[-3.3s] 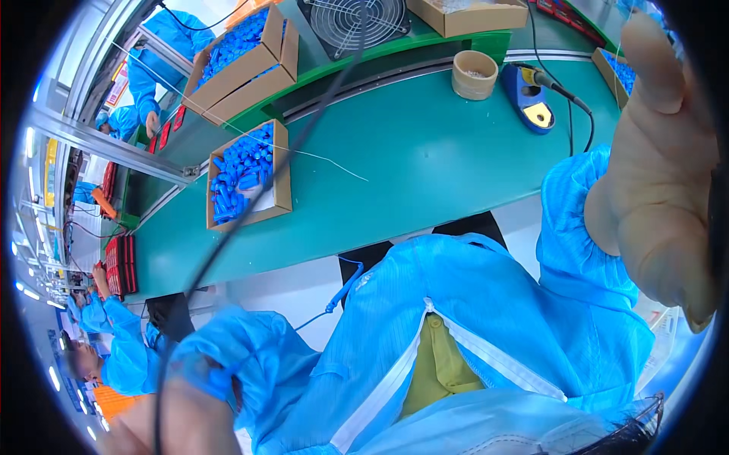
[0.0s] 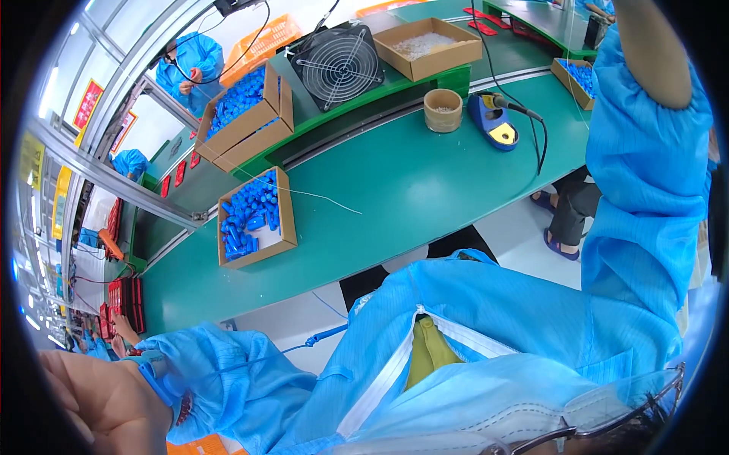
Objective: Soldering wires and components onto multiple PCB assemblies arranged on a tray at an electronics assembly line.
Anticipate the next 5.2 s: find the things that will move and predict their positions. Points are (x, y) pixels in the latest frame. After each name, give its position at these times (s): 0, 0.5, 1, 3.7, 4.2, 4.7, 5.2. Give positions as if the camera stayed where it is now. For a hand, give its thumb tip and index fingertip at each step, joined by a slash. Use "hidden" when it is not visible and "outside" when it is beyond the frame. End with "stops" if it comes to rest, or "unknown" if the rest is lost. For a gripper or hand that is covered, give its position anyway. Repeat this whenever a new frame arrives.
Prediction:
black cable: hidden (42, 277) (129, 137) hidden (520, 59) stops

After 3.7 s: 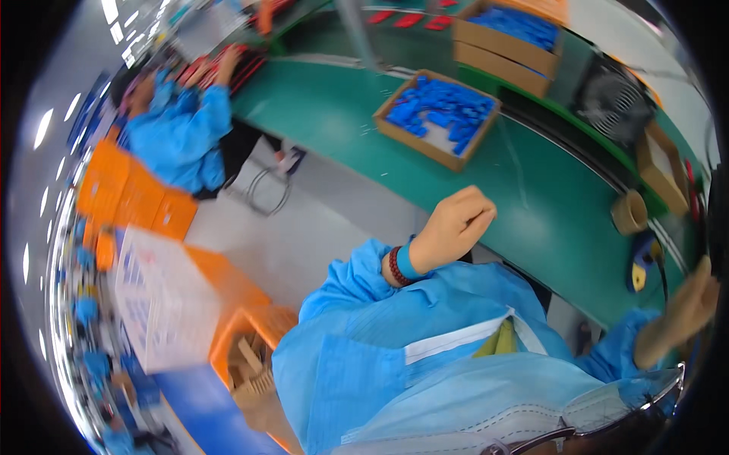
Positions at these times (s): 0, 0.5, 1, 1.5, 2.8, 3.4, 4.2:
black cable: hidden (702, 263) (702, 263) (702, 263) (701, 243) (692, 244) (709, 223)
left hand: (490, 213)/(491, 216) (545, 217)/(545, 217) (546, 187)/(537, 192) (549, 188)/(540, 190) (544, 186)/(537, 192) (539, 187)/(534, 194) (538, 186)/(534, 194)

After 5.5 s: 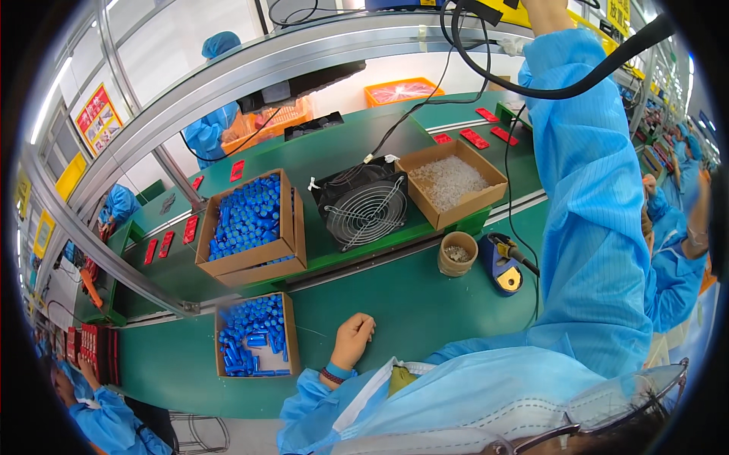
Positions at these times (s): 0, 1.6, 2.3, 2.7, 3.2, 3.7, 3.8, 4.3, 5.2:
black cable: (524, 91) (240, 103) (242, 148) (207, 221) (201, 340) (183, 420) stops
left hand: (370, 320)/(374, 326) (365, 335)/(367, 338) (373, 348)/(372, 350) (373, 345)/(373, 346) (373, 348)/(374, 350) (366, 351)/(367, 344) (367, 349)/(366, 342) (411, 365)/(407, 360) (407, 348)/(396, 350)
right hand: outside (131, 57)/(144, 27) (153, 64)/(164, 34) (114, 121)/(119, 92) (100, 119)/(99, 118) (281, 411)/(273, 410) (326, 384)/(318, 381) (393, 335)/(389, 334) (354, 318)/(350, 321)

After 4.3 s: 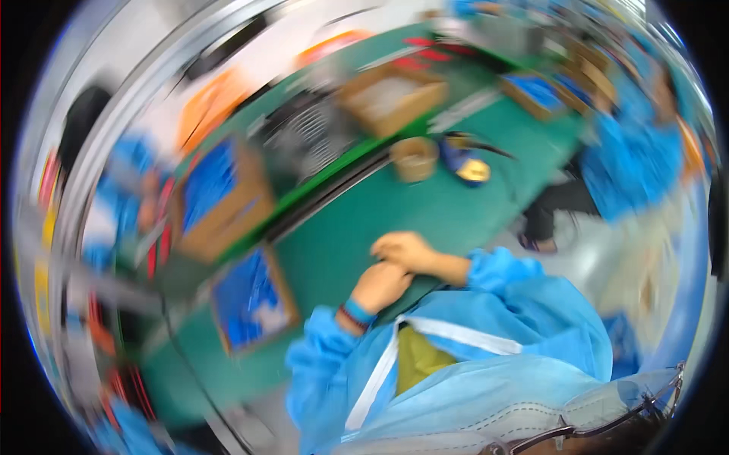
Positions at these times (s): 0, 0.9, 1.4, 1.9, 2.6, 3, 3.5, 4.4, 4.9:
thin silver solder wire: hidden hidden hidden hidden (79, 289) (211, 295) (320, 258) (353, 221) (348, 232)
left hand: (407, 276)/(402, 274) (397, 260)/(388, 265) (236, 371)/(248, 374) (164, 302)/(154, 296) (57, 325)/(77, 294) (137, 301)/(160, 275) (349, 316)/(351, 301) (351, 232)/(351, 231) (355, 243)/(353, 238)
right hand: (380, 250)/(376, 251) (337, 243)/(334, 248) (351, 242)/(348, 246) (354, 243)/(352, 248) (347, 228)/(340, 228) (263, 295)/(259, 292) (353, 260)/(356, 258) (364, 214)/(362, 214) (369, 221)/(370, 223)

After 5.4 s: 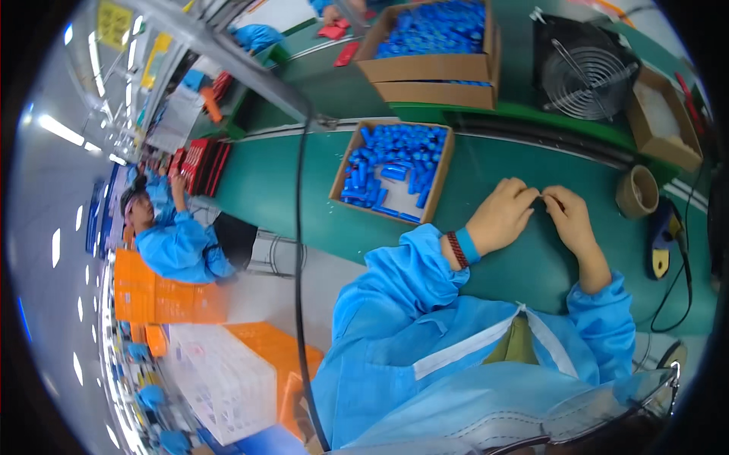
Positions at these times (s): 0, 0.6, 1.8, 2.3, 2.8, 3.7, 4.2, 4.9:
thin silver solder wire: (540, 197) (564, 202) (563, 190) (558, 148) stops
stack of black trays with red-framed boards: (203, 167) (203, 167) (203, 167) (203, 167) (203, 167) (244, 192) (247, 183) (254, 181)
left hand: (532, 210)/(539, 191) (534, 213)/(539, 203) (541, 206)/(538, 204) (502, 238)/(508, 229) (275, 219)/(272, 213) (264, 192)/(269, 190) (259, 195)/(269, 192) (252, 198)/(267, 195)
right hand: (551, 198)/(549, 195) (557, 199)/(553, 196) (549, 203)/(547, 202) (595, 173)/(596, 158) (517, 191)/(508, 187) (370, 190)/(363, 190) (288, 120)/(297, 121) (287, 107)/(286, 118)

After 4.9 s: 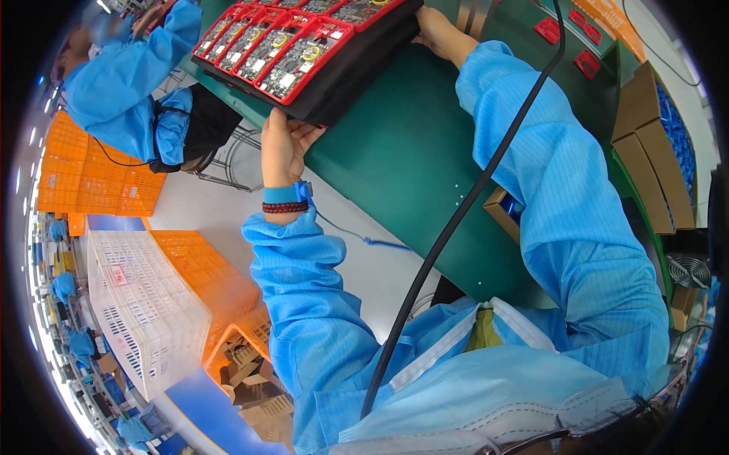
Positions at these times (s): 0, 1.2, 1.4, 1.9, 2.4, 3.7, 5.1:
black tray of red-framed circuit boards: (290, 40) (398, 144) (407, 144) (400, 118) (391, 88) (444, 114) outside
stack of black trays with red-framed boards: (317, 80) (400, 202) (416, 207) stops
left hand: (277, 102)/(300, 106) (364, 203)/(360, 194) (270, 143)/(274, 132) (229, 93)/(249, 93) (224, 70)/(240, 84) (261, 76)/(292, 70) (623, 425)/(621, 421)
right hand: outside/(387, 10) (559, 82)/(546, 76) (554, 143)/(530, 134) (535, 131)/(514, 145) (546, 95)/(518, 99) (577, 116)/(539, 102) outside/(609, 449)

